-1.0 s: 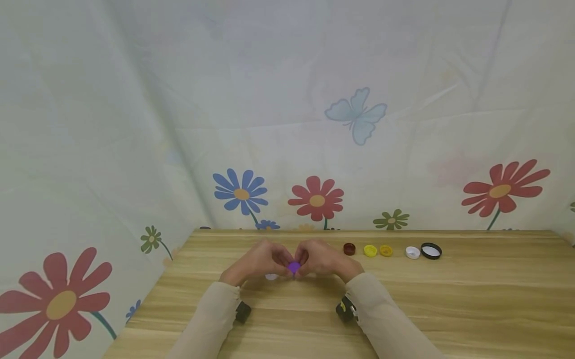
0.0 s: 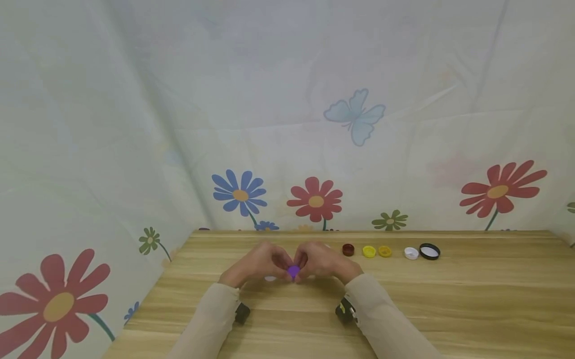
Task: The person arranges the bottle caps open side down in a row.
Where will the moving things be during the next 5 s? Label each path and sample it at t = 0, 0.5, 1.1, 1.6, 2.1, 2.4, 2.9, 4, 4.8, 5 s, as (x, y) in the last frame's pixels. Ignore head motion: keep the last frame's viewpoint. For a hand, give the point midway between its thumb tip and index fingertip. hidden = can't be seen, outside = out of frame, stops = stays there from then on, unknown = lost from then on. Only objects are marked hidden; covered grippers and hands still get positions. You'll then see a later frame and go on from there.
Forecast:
left hand: (287, 270) (287, 270) (287, 271) (287, 271) (287, 272) (290, 269) (295, 262) (299, 252) (310, 249) (312, 247)
right hand: (291, 270) (291, 271) (291, 272) (291, 272) (291, 272) (293, 270) (294, 264) (307, 252) (315, 245) (318, 244)

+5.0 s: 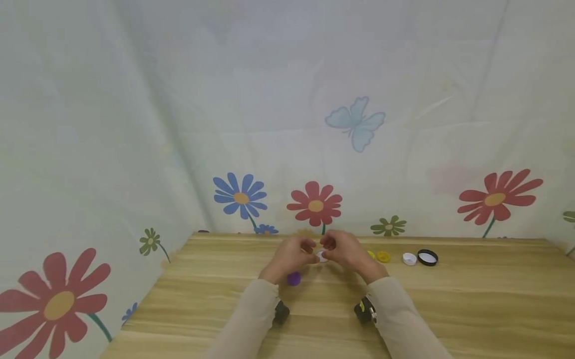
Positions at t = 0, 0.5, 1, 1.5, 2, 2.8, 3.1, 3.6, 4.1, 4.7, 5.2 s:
plain white bottle cap: (322, 256) (322, 256) (322, 255) (321, 255) (321, 255) (322, 251) (322, 251) (321, 250) (322, 249) (320, 245) (320, 243)

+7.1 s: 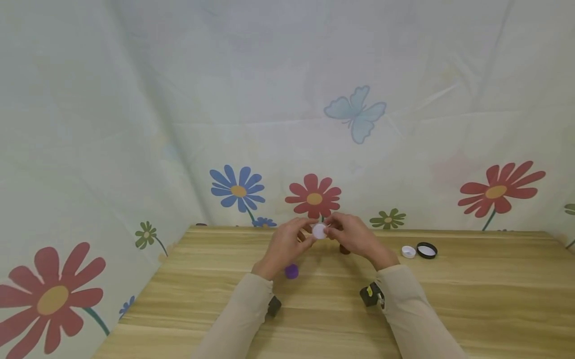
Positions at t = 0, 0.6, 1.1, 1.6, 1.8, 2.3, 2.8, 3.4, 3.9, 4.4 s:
plain white bottle cap: (319, 231) (319, 231) (319, 232) (320, 234) (320, 234) (320, 238) (319, 242) (319, 251) (318, 256) (319, 260)
left hand: (311, 228) (312, 230) (312, 232) (312, 234) (312, 236) (312, 239) (312, 245) (312, 253) (311, 258) (311, 262)
right hand: (318, 228) (317, 227) (317, 232) (316, 234) (316, 234) (317, 237) (316, 243) (317, 251) (318, 256) (317, 260)

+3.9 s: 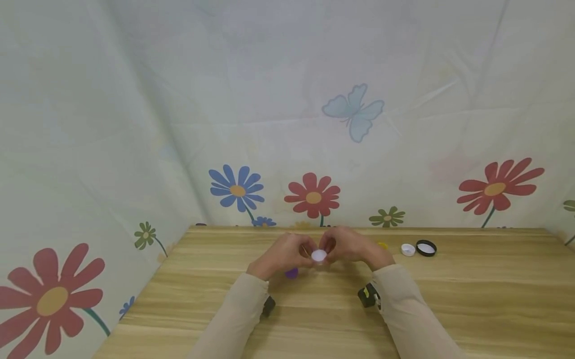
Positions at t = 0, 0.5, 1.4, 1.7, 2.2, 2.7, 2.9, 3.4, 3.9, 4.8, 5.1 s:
plain white bottle cap: (318, 255) (318, 259) (318, 263) (318, 265) stops
left hand: (311, 257) (311, 261) (311, 263) (312, 265) (312, 266) (312, 267) (312, 267) (311, 267) (314, 266) (315, 241) (320, 238)
right hand: (317, 255) (317, 259) (317, 262) (317, 263) (317, 265) (318, 266) (319, 266) (318, 266) (319, 266) (327, 247) (331, 242)

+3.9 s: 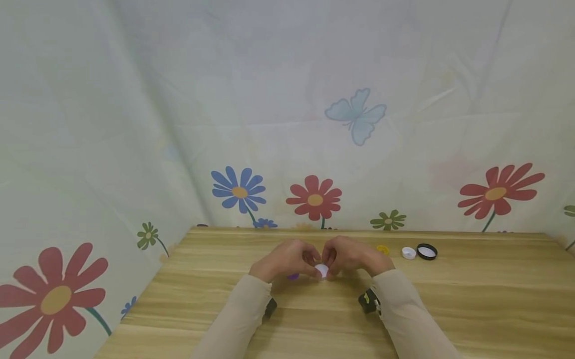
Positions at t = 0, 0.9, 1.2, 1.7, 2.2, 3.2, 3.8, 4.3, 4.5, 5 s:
left hand: (315, 267) (316, 243) (321, 240) (326, 238) (330, 237) (337, 239) (334, 242) stops
right hand: (320, 267) (328, 249) (332, 244) (336, 241) (338, 241) (341, 241) (342, 245) stops

